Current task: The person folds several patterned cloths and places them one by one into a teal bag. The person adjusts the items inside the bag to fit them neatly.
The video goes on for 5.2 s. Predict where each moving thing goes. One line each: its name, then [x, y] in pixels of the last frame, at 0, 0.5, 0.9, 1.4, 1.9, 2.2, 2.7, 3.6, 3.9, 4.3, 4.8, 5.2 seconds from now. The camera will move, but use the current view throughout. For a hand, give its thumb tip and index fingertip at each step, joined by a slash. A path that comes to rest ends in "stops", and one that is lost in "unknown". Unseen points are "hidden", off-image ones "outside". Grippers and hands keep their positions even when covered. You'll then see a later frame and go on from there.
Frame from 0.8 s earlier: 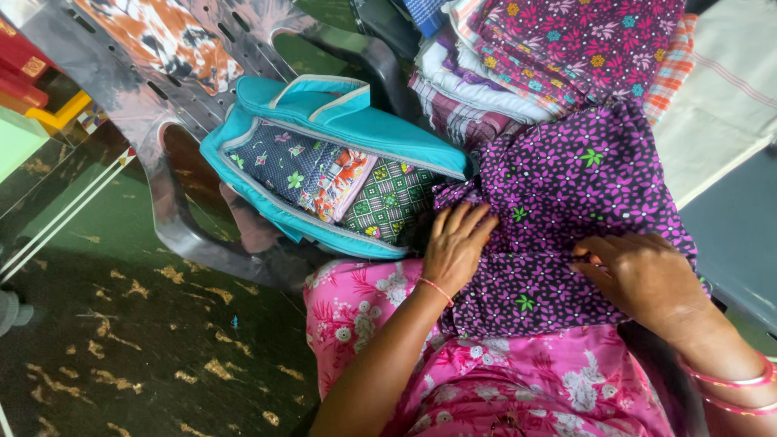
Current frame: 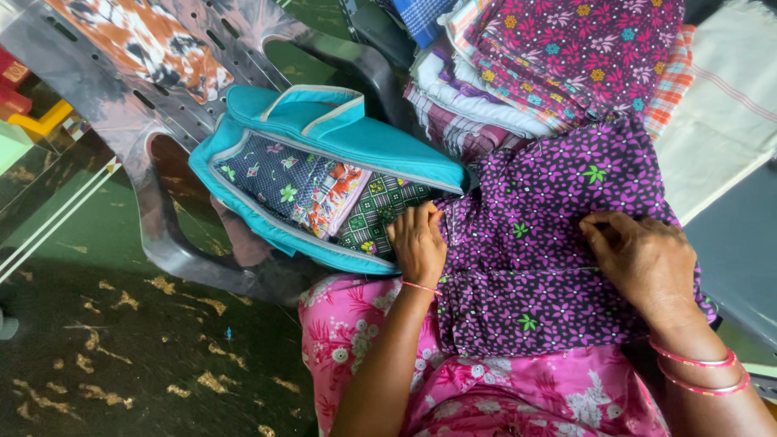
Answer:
left hand: [445, 212]/[440, 208] [479, 225]/[466, 223] [455, 218]/[447, 217] [473, 207]/[460, 204] [458, 203]/[449, 204] [453, 203]/[445, 202] [468, 206]/[459, 202] [455, 201]/[448, 195] [437, 199]/[431, 188] [454, 240]/[419, 223] [466, 244]/[432, 219] [454, 236]/[444, 228]
right hand: [584, 229]/[593, 222] [586, 232]/[594, 226] [593, 234]/[601, 227] [591, 236]/[599, 227] [593, 238]/[599, 229] [592, 239]/[600, 230] [594, 241]/[601, 233] [593, 240]/[601, 230] [594, 241]/[602, 232] [641, 216]/[661, 201] [628, 232]/[641, 215] [610, 228]/[618, 207]

